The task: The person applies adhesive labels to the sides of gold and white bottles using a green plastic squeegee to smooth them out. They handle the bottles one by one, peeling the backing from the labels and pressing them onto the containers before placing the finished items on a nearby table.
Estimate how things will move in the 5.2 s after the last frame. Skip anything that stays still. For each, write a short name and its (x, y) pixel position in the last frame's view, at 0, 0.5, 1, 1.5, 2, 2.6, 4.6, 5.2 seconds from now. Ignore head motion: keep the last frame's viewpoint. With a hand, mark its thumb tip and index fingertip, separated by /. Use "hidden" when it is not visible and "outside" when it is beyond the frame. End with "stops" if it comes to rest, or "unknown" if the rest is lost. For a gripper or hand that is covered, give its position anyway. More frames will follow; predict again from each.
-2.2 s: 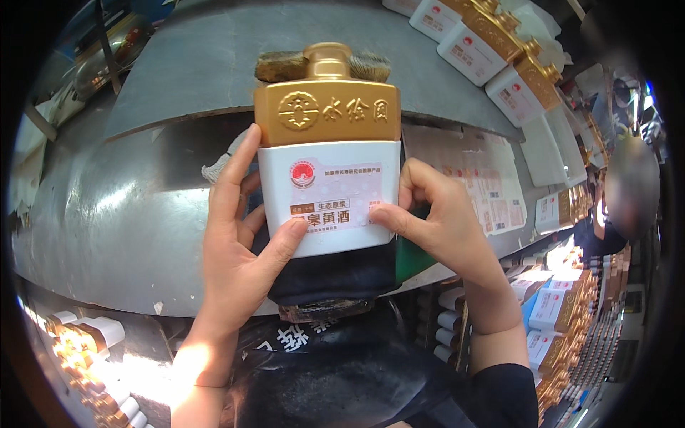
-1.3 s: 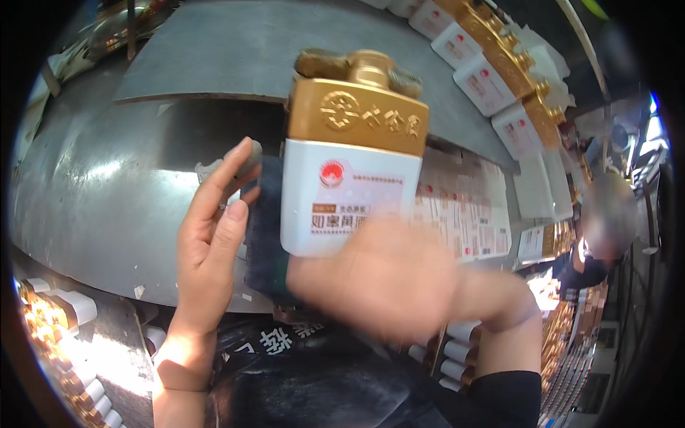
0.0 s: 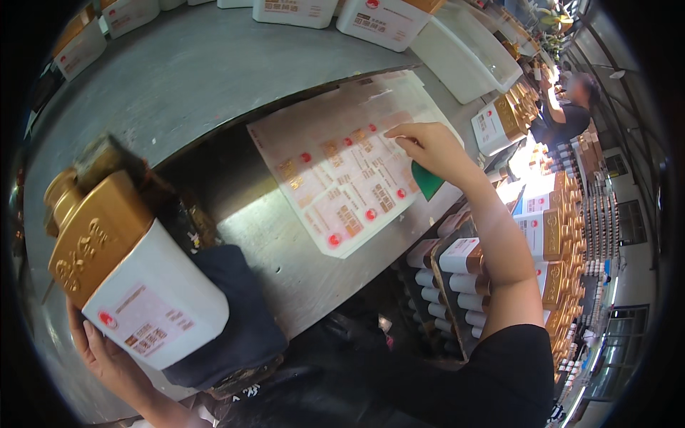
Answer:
gold and white bottle: (137, 273) (123, 298) (133, 270) (132, 272) (132, 272) (132, 272) (147, 265) (146, 267)
green plastic squeegee: (426, 180) (447, 138) (303, 164) (303, 155) (315, 213) (160, 287) (179, 225) (174, 229)
small clear neck label: hidden hidden hidden hidden (267, 163) (67, 226) (89, 200) (87, 202)
left hand: (83, 322)/(73, 293) (66, 323)/(56, 302) (72, 327)/(60, 299) (86, 334)/(75, 305) (97, 333)/(85, 303) (67, 242)/(65, 236) (89, 217)/(83, 187) (90, 221)/(85, 190)
right hand: (400, 139)/(392, 134) (429, 103)/(422, 94) (260, 124)/(252, 110) (259, 131)/(258, 113) (272, 160)/(274, 153) (68, 218)/(86, 206) (92, 191)/(119, 180) (92, 191)/(113, 180)

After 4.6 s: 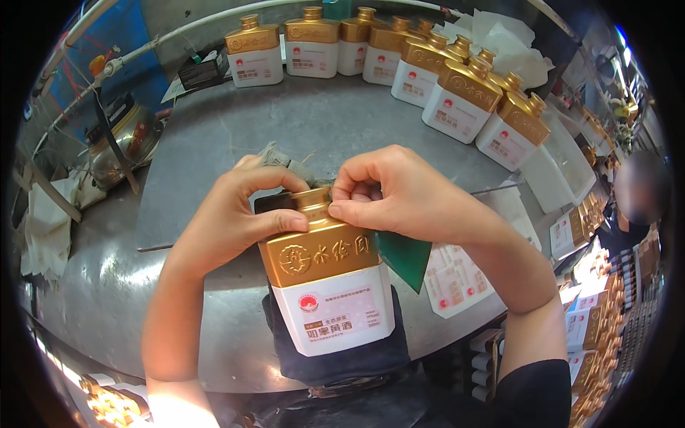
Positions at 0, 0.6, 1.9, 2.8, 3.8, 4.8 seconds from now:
gold and white bottle: (326, 276) (325, 278) (329, 276) (176, 105) (193, 80) (193, 80)
green plastic squeegee: (406, 258) (400, 259) (475, 289) (506, 281) hidden hidden
small clear neck label: (317, 212) (313, 212) (301, 211) hidden hidden hidden
left hand: (305, 222)/(298, 197) (303, 225)/(299, 200) (259, 233)/(266, 214) (149, 24)/(150, 42) (200, 403)/(189, 395) (170, 419)/(163, 398)
right hand: (340, 210)/(350, 211) (340, 210)/(346, 209) (447, 241)/(451, 243) (484, 236)/(486, 239) (428, 206)/(439, 208) (517, 226)/(499, 236)

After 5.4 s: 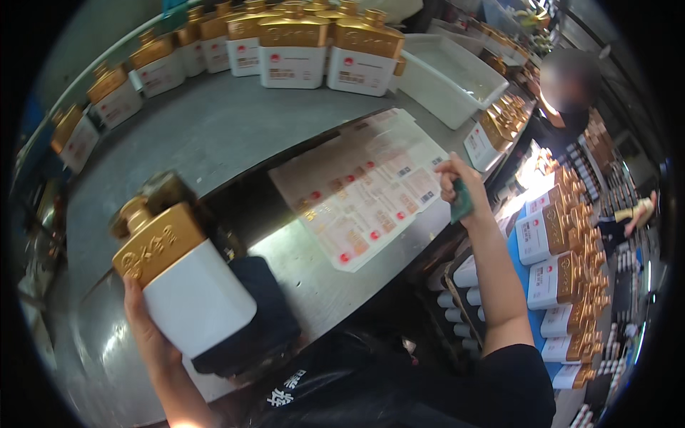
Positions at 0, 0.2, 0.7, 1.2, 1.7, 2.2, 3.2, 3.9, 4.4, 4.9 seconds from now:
gold and white bottle: (182, 278) (179, 286) (174, 301) (180, 275) (170, 272) stops
green plastic squeegee: (460, 200) (433, 195) (434, 158) (447, 152) (259, 334) (265, 330) (273, 325) (261, 302) (270, 309) (275, 314)
back label with barcode: (400, 171) (400, 171) (405, 150) (428, 120) (182, 310) (190, 295) (183, 298) (177, 300) (173, 300) (180, 299)
left hand: (122, 278)/(142, 260) (117, 293)/(133, 277) (123, 299)/(118, 292) (237, 363)/(131, 305) (221, 321)/(130, 283) (204, 328)/(174, 288) (194, 320)/(125, 266) (160, 294)/(119, 254) (157, 322)/(118, 267) (195, 330)/(128, 273)
right hand: (452, 154)/(438, 170) (418, 163)/(411, 159) (418, 138)/(426, 137) (441, 115)/(448, 114) (200, 273)/(217, 271) (236, 272)/(207, 245) (233, 294)/(212, 201) (209, 265)/(206, 190) (217, 283)/(211, 199) (217, 287)/(213, 203)

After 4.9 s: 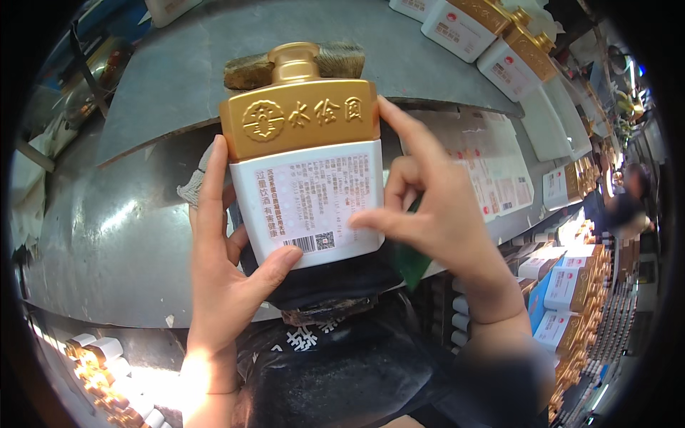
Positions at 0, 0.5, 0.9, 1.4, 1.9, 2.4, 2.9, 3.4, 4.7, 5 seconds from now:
gold and white bottle: (305, 166) (291, 172) (301, 169) (301, 169) (301, 169) (312, 167) (311, 152) (278, 173) (300, 162) (315, 159)
green plastic squeegee: (412, 259) (314, 83) (296, 226) (374, 180) (312, 331) (385, 78) (493, 127) (487, 214) (510, 225) (417, 251)
front label with red logo: hidden hidden hidden hidden hidden hidden hidden (474, 170) (463, 192) (331, 204)
left hand: (302, 248)/(219, 144) (283, 248)/(223, 157) (201, 232)/(211, 184) (212, 225)/(219, 188) (196, 234)/(208, 194) (296, 246)/(265, 196) (325, 249)/(329, 184) (195, 189)/(180, 164) (310, 252)/(238, 171) (307, 266)/(241, 180)
right hand: (357, 206)/(380, 113) (316, 144)/(281, 119) (312, 234)/(315, 227) (405, 181)/(390, 161) (365, 315)/(334, 311) (272, 67)/(305, 50) (448, 51)/(425, 48) (483, 181)/(471, 169) (475, 175)/(473, 183) (343, 178)/(353, 188)

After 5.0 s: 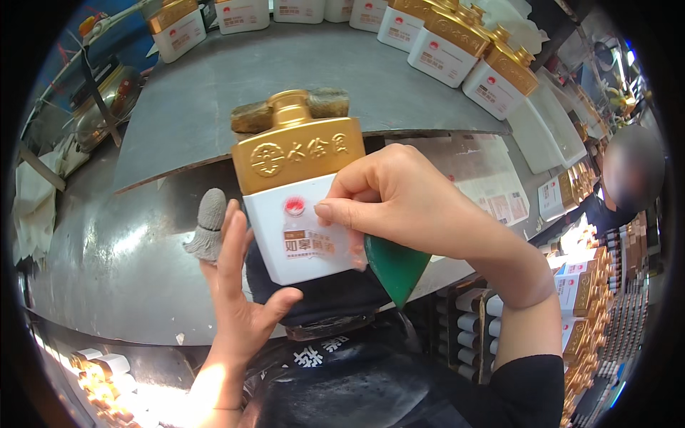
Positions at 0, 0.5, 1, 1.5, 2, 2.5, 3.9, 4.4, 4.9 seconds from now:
green plastic squeegee: (397, 267) (412, 262) (396, 269) (393, 272) (401, 273) (403, 275) (409, 245) (384, 280) (385, 278)
left hand: (301, 285)/(242, 212) (291, 247)/(246, 179) (293, 228)/(228, 157) (296, 245)/(230, 169) (294, 253)/(227, 172) (300, 256)/(228, 173) (292, 242)/(229, 168) (295, 249)/(228, 171) (298, 252)/(229, 173)
right hand: (327, 208)/(338, 216) (366, 202)/(384, 148) (347, 223)/(365, 147) (342, 227)/(361, 143) (348, 238)/(360, 148) (350, 241)/(363, 148) (390, 173)/(377, 154) (386, 265)/(396, 251) (383, 262)/(392, 251)

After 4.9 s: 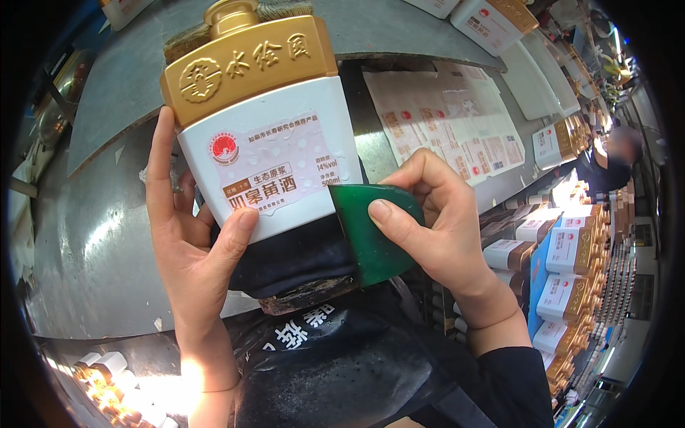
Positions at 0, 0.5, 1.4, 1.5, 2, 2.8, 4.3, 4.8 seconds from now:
gold and white bottle: (260, 123) (259, 123) (236, 131) (235, 131) (227, 133) (254, 126) (179, 195) (185, 203)
green plastic squeegee: (377, 230) (377, 230) (343, 156) (304, 139) (254, 56) (284, 212) (456, 145) (449, 106)
front label with red logo: (274, 164) (273, 165) (252, 169) (249, 169) (248, 168) (266, 167) (171, 246) (182, 261)
left hand: (258, 205)/(167, 117) (258, 205)/(167, 116) (255, 204)/(179, 124) (255, 203)/(180, 125) (171, 204)/(162, 157) (265, 229)/(174, 138) (123, 206)/(106, 180) (117, 206)/(103, 181)
right hand: (373, 209)/(384, 195) (373, 206)/(385, 195) (342, 155)/(312, 91) (312, 133)/(277, 78) (255, 124)/(239, 99) (323, 183)/(302, 171) (449, 112)/(440, 105) (429, 79)/(427, 71)

